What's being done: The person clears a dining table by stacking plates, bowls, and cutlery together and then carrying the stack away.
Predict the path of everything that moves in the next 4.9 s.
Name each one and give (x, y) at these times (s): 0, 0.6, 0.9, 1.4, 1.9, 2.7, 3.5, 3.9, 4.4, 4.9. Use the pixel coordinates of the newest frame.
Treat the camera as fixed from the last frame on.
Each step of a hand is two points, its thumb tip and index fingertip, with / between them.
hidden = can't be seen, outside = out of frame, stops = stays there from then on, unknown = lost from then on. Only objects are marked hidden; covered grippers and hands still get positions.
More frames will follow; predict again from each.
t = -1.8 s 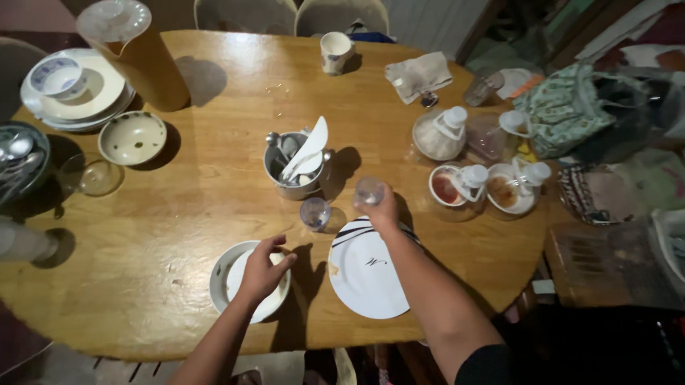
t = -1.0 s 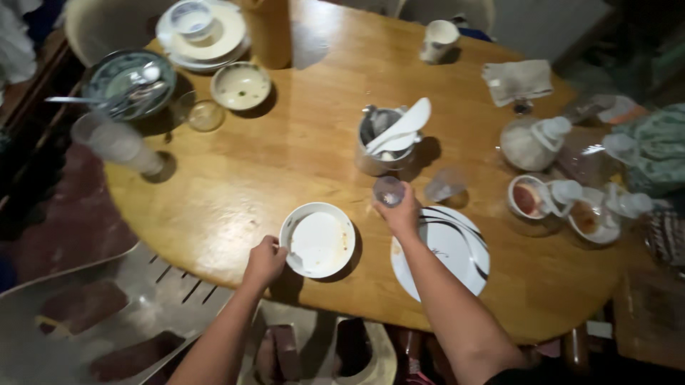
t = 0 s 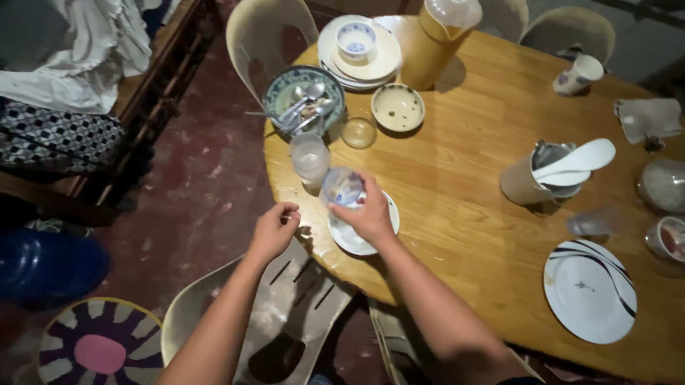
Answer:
clear bluish plastic cup: (342, 188) (302, 129) (299, 135) stops
wide white bowl: (364, 225) (364, 225) (364, 225) (364, 225) (353, 226) (440, 276) (350, 315) (229, 337) (171, 308) (115, 202)
white plate with black stripes: (590, 291) (590, 291) (590, 291) (590, 291) (590, 291) (550, 292) (347, 332) (223, 339) (200, 324) (153, 217)
left hand: (297, 215)/(294, 208) (286, 185)/(286, 178) (289, 188)/(289, 182) (287, 209)/(287, 205) (326, 246)/(319, 232) (407, 282)/(404, 264) (310, 318)/(316, 296) (180, 343)/(192, 317) (122, 318)/(140, 298) (67, 204)/(88, 194)
right hand: (330, 207)/(353, 172) (294, 148)/(317, 111) (296, 156)/(315, 123) (337, 195)/(359, 168) (459, 262)/(472, 258) (521, 315)/(517, 316) (380, 351)/(373, 335) (285, 358)/(278, 332) (253, 340)/(250, 315) (197, 252)/(200, 232)

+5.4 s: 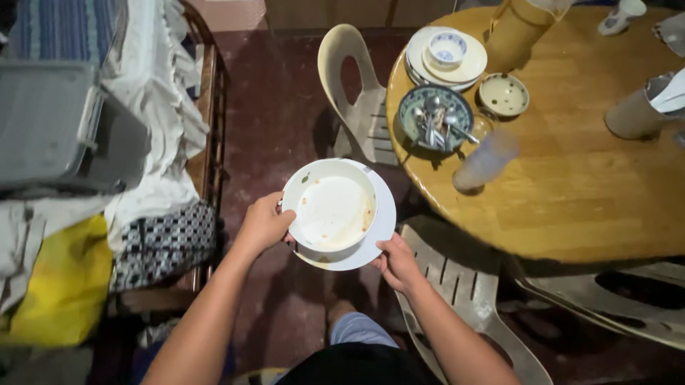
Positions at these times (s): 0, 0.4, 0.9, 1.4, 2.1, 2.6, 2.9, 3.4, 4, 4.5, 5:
wide white bowl: (329, 206) (341, 99) outside (476, 45) (501, 29) outside outside (463, 7) outside outside outside
white plate with black stripes: (340, 216) (340, 134) (412, 51) (464, 55) (488, 46) (469, 26) (454, 36) stops
cream shallow plate: (454, 57) (454, 57) (454, 57) (445, 87) (441, 80) (403, 15) (394, 31) (396, 41) (421, 42) (441, 56) (412, 10)
small blue-patterned bowl: (446, 49) (446, 49) (446, 49) (446, 93) (427, 78) (383, 20) (376, 36) (378, 46) (402, 47) (439, 45) (459, 76)
left hand: (290, 214)/(295, 202) (307, 132)/(310, 126) (387, 53)/(387, 54) (416, 87)/(416, 84) (420, 70)/(423, 73) (376, 16)/(373, 19) (370, 30)/(368, 32) (373, 38)/(371, 40) (396, 39)/(394, 41) (427, 48)/(421, 44) (403, 11)/(386, 10)
right hand: (379, 242)/(373, 227) (379, 181)/(374, 167) (431, 131)/(432, 118) (462, 148)/(467, 142) (477, 140)/(482, 135) (472, 107)/(475, 101) (460, 105)/(460, 101) (472, 94)/(467, 110) (469, 83)/(467, 99) (461, 35)/(456, 48) (471, 83)/(469, 95)

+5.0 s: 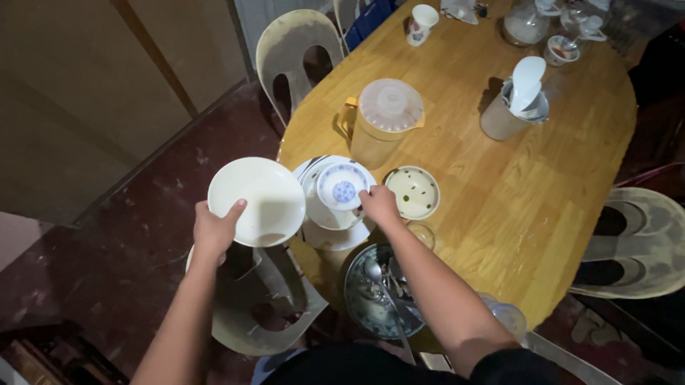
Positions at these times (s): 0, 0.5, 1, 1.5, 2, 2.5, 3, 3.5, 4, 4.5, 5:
wide white bowl: (333, 207) (325, 195) (350, 188) (336, 187) (345, 189) (334, 199) stops
cream shallow plate: (257, 201) (252, 223) (275, 216) (324, 212) (331, 214) (331, 214) (331, 214) hidden hidden hidden hidden
small blue-patterned bowl: (342, 187) (342, 200) (358, 193) (336, 197) (342, 200) (328, 207) (321, 211) (298, 206) (327, 200) (330, 203) (326, 208)
cream bowl with green spots: (411, 192) (411, 192) (411, 192) (411, 192) (411, 192) (411, 192) (419, 190) (362, 201) (337, 193) (333, 196) (333, 196)
left hand: (244, 201)/(217, 202) (228, 222)/(215, 226) (249, 211)/(241, 217) (291, 195)/(291, 205) (310, 196)/(309, 195) (304, 195)/(296, 185) (299, 200)/(295, 207) (277, 207)/(271, 213) (304, 195)/(297, 200) (296, 193)/(288, 197) (295, 202)/(298, 205)
right hand: (362, 191)/(368, 199) (372, 195)/(374, 201) (387, 201)/(382, 213) (367, 203)/(364, 214) (372, 206)/(370, 219) (420, 194)/(429, 193) (428, 208)/(436, 216) (380, 212)/(385, 218) (357, 199)/(365, 206) (378, 181)/(367, 191) (366, 179)/(355, 189)

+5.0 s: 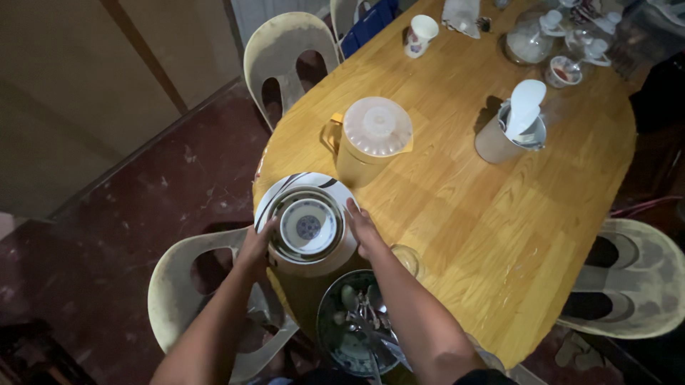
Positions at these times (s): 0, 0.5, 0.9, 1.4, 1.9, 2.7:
wide white bowl: (307, 224) (224, 258) (8, 355) outside outside outside
white plate with black stripes: (307, 225) (230, 255) (42, 342) outside outside outside
small blue-patterned bowl: (308, 225) (250, 248) (116, 308) outside outside outside
cream bowl with green spots: (307, 225) (218, 262) outside outside outside outside
stack of white plates: (307, 227) (230, 257) (39, 347) outside outside outside
left hand: (275, 218)/(278, 220) (198, 247)/(204, 244) (22, 332)/(48, 327) outside outside outside
right hand: (350, 198)/(340, 206) (280, 223)/(280, 224) (150, 272)/(173, 266) outside outside outside

